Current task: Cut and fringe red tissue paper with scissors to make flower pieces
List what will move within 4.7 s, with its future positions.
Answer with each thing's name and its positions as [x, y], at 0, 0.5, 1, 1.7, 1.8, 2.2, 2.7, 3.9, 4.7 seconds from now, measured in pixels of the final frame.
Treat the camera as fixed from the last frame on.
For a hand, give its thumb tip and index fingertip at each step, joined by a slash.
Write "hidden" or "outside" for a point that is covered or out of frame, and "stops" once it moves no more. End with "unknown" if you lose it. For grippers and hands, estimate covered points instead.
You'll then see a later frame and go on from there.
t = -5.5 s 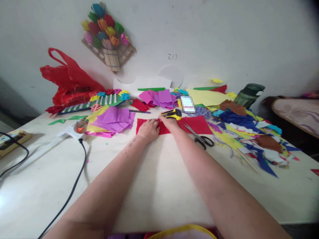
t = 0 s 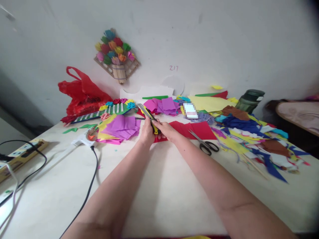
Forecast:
yellow and black utility knife: [150, 118] [149, 119] [156, 112] [143, 113] stops
red tissue paper strip: [177, 129] [177, 129] [170, 133] [166, 133] [169, 133] [177, 130] [182, 128] [176, 131] [181, 131]
left hand: [148, 114]/[159, 120] [145, 114]/[155, 117] [155, 122]/[157, 123] [147, 124]/[151, 124] [148, 124]/[152, 124] [164, 132]/[165, 131] [162, 133]/[162, 128] [165, 135]/[167, 130] [171, 131]/[171, 129]
right hand: [152, 121]/[154, 129] [151, 125]/[153, 129] [159, 116]/[161, 118] [151, 110]/[151, 111] [157, 112]/[156, 114] [178, 123]/[175, 122] [169, 128]/[161, 120] [180, 125]/[176, 120] [200, 136]/[196, 133]

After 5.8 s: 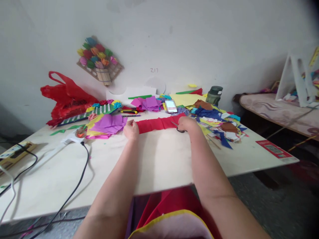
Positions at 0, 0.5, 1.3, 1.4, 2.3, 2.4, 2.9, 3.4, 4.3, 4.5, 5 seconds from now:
black-handled scissors: [179, 129] [178, 121] [160, 124] [160, 124] [159, 121] [158, 120] [159, 121] [164, 131] [161, 132] stops
left hand: [133, 122]/[134, 120] [134, 125]/[130, 123] [124, 124]/[121, 124] [128, 125]/[124, 124] [156, 129]/[151, 124] [156, 128]/[151, 123] [157, 128]/[151, 124] [153, 130]/[149, 122] [153, 129]/[147, 120] [153, 128]/[147, 121] [150, 129]/[148, 121]
right hand: [181, 129]/[179, 125] [177, 121]/[179, 119] [162, 126]/[163, 123] [163, 126]/[163, 123] [162, 123]/[162, 119] [162, 122]/[162, 118] [160, 122]/[161, 121] [161, 130]/[168, 133] [156, 129]/[162, 134] [157, 127]/[161, 133] [157, 125]/[160, 133]

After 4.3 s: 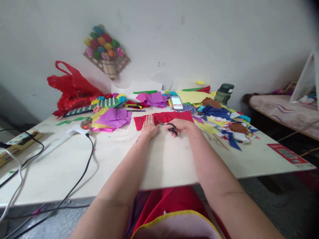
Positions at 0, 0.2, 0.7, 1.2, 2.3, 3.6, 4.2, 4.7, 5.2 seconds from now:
black-handled scissors: [169, 127] [169, 126] [167, 127] [164, 126] stops
right hand: [162, 125]/[167, 130] [163, 123]/[167, 129] [162, 120]/[166, 129] [159, 118]/[161, 130] [159, 117]/[161, 129] [158, 119]/[160, 128] [158, 119]/[160, 127] [157, 120]/[160, 127] [158, 117]/[160, 127]

